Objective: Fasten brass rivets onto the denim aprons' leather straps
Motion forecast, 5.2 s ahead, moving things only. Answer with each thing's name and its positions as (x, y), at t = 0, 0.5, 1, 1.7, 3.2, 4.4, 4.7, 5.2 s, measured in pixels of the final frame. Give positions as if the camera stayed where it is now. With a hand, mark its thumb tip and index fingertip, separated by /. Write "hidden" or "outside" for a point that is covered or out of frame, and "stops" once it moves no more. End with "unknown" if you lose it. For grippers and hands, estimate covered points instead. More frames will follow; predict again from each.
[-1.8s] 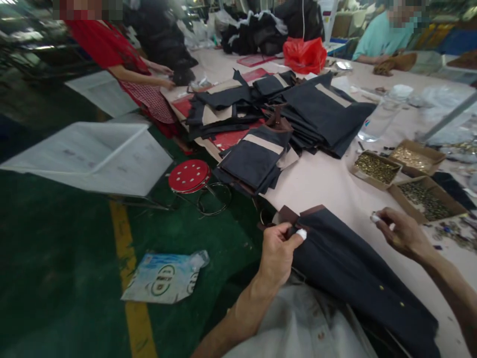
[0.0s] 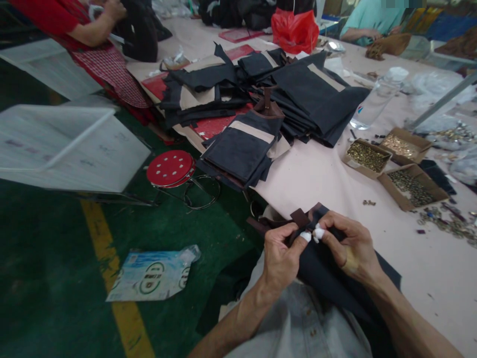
dark denim apron with brown leather straps: (339, 277) (327, 245) (335, 270) (334, 260) (336, 262) (352, 280) (352, 278) (357, 281)
small brass rivet post: (315, 235) (319, 239) (323, 243) hidden hidden hidden hidden hidden
left hand: (311, 236)/(305, 247) (299, 238)/(289, 236) (310, 228)/(310, 233) (311, 234)/(309, 246) (310, 247)/(310, 250) (319, 244)/(318, 248) (318, 243)/(318, 245) (314, 246)/(312, 256)
right hand: (320, 231)/(322, 238) (317, 243)/(315, 245) (333, 243)/(334, 246) (320, 236)/(319, 245) unknown

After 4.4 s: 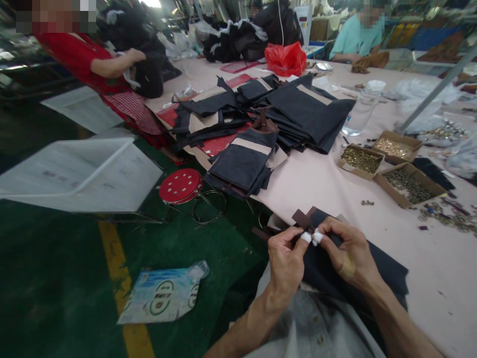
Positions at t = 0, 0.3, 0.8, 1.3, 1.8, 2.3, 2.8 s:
dark denim apron with brown leather straps: (343, 266) (343, 265) (349, 268) (348, 270) (349, 277) (351, 284) (351, 284)
small brass rivet post: hidden hidden hidden (316, 253) (310, 259) (309, 266) (309, 272)
left hand: (311, 236)/(312, 240) (311, 235)/(312, 238) (309, 239)/(308, 249) (309, 248)/(306, 248) (298, 247)/(295, 264) (302, 266)/(296, 274) (306, 267)/(303, 276)
right hand: (320, 235)/(321, 242) (319, 235)/(321, 243) (318, 249)/(317, 251) (325, 254)/(327, 258) (319, 260)/(320, 264) (318, 269)/(318, 271) (318, 273)/(316, 272)

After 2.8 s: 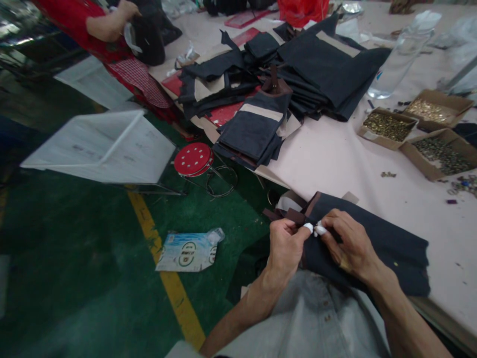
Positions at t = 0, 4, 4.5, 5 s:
dark denim apron with brown leather straps: (358, 244) hidden hidden (361, 231)
small brass rivet post: (315, 232) hidden hidden (310, 221)
right hand: (324, 233)/(322, 232) (370, 184)/(371, 188) (371, 185)/(371, 188) (377, 180)/(378, 184)

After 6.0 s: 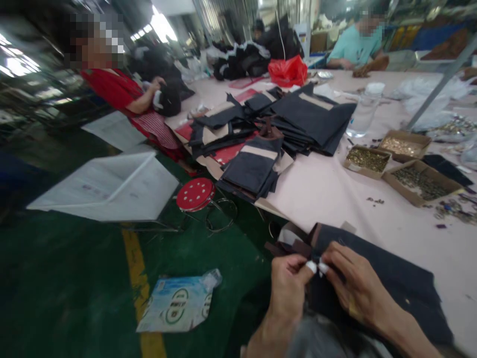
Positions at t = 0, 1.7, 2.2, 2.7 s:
dark denim apron with brown leather straps: (369, 283) (374, 278) (373, 239) (353, 218)
small brass rivet post: hidden (341, 258) (348, 179) hidden
left hand: (320, 265)/(319, 272) (335, 266)/(326, 243) (354, 184)/(339, 169) (305, 151)/(300, 144)
right hand: (329, 268)/(325, 271) (393, 310)/(393, 250) (448, 252)/(437, 226) (322, 180)/(322, 170)

